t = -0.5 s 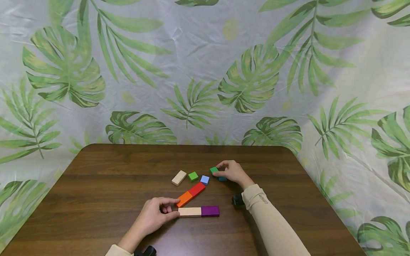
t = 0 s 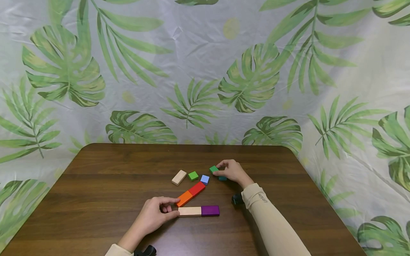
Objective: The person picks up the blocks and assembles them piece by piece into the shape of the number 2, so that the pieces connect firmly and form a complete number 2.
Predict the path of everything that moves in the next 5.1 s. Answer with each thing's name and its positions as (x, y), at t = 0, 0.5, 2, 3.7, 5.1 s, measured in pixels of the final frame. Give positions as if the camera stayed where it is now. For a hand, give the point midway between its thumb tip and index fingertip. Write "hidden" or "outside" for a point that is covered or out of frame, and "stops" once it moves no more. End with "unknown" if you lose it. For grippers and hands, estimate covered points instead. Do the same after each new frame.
dark green square block: (214, 170) (212, 169) (206, 171) stops

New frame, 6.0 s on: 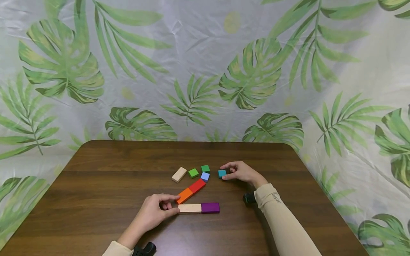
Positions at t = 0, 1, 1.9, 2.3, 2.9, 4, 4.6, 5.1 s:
teal square block: (222, 174) (222, 173) (221, 173) (221, 173) (221, 173) (220, 159) (210, 156) (209, 159)
right hand: (224, 173) (224, 173) (224, 173) (224, 173) (224, 173) (221, 160) (212, 156) (211, 159)

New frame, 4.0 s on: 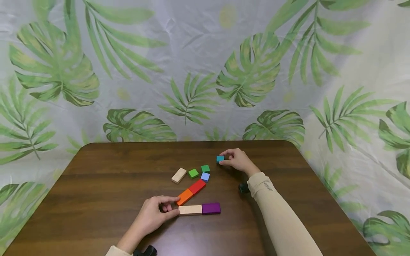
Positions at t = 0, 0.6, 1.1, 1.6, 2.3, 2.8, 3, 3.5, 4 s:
teal square block: (220, 159) (210, 156) (209, 158) (208, 159) (205, 159) (202, 160) (201, 160) stops
right hand: (221, 159) (211, 156) (211, 158) (212, 157) (209, 157) (207, 158) (206, 158) stops

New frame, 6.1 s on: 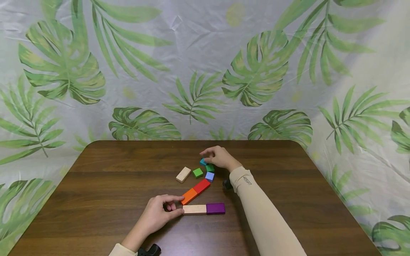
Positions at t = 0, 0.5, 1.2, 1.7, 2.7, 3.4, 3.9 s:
plain wooden rectangular block: (183, 174) (183, 174) (183, 175) (183, 175) (182, 171) (188, 164) (189, 163)
right hand: (205, 157) (195, 164) (188, 170) (187, 171) (188, 168) (194, 161) (196, 160)

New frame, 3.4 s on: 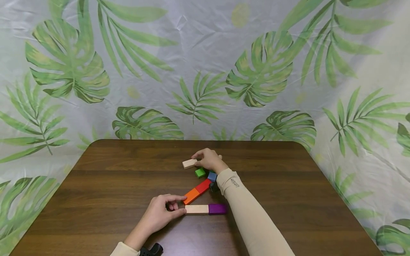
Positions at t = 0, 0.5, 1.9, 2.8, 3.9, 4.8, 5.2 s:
light green square block: (200, 173) (200, 173) (200, 173) (200, 173) (199, 173) (194, 173) (191, 173)
right hand: (196, 161) (198, 160) (201, 158) (202, 162) (203, 171) (197, 172) (193, 173)

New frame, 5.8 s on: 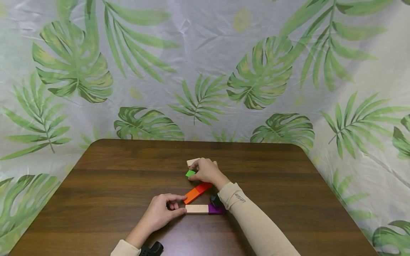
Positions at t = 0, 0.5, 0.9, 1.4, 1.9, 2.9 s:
light green square block: (190, 174) (187, 172) (184, 171) stops
right hand: (192, 174) (187, 172) (185, 170) stops

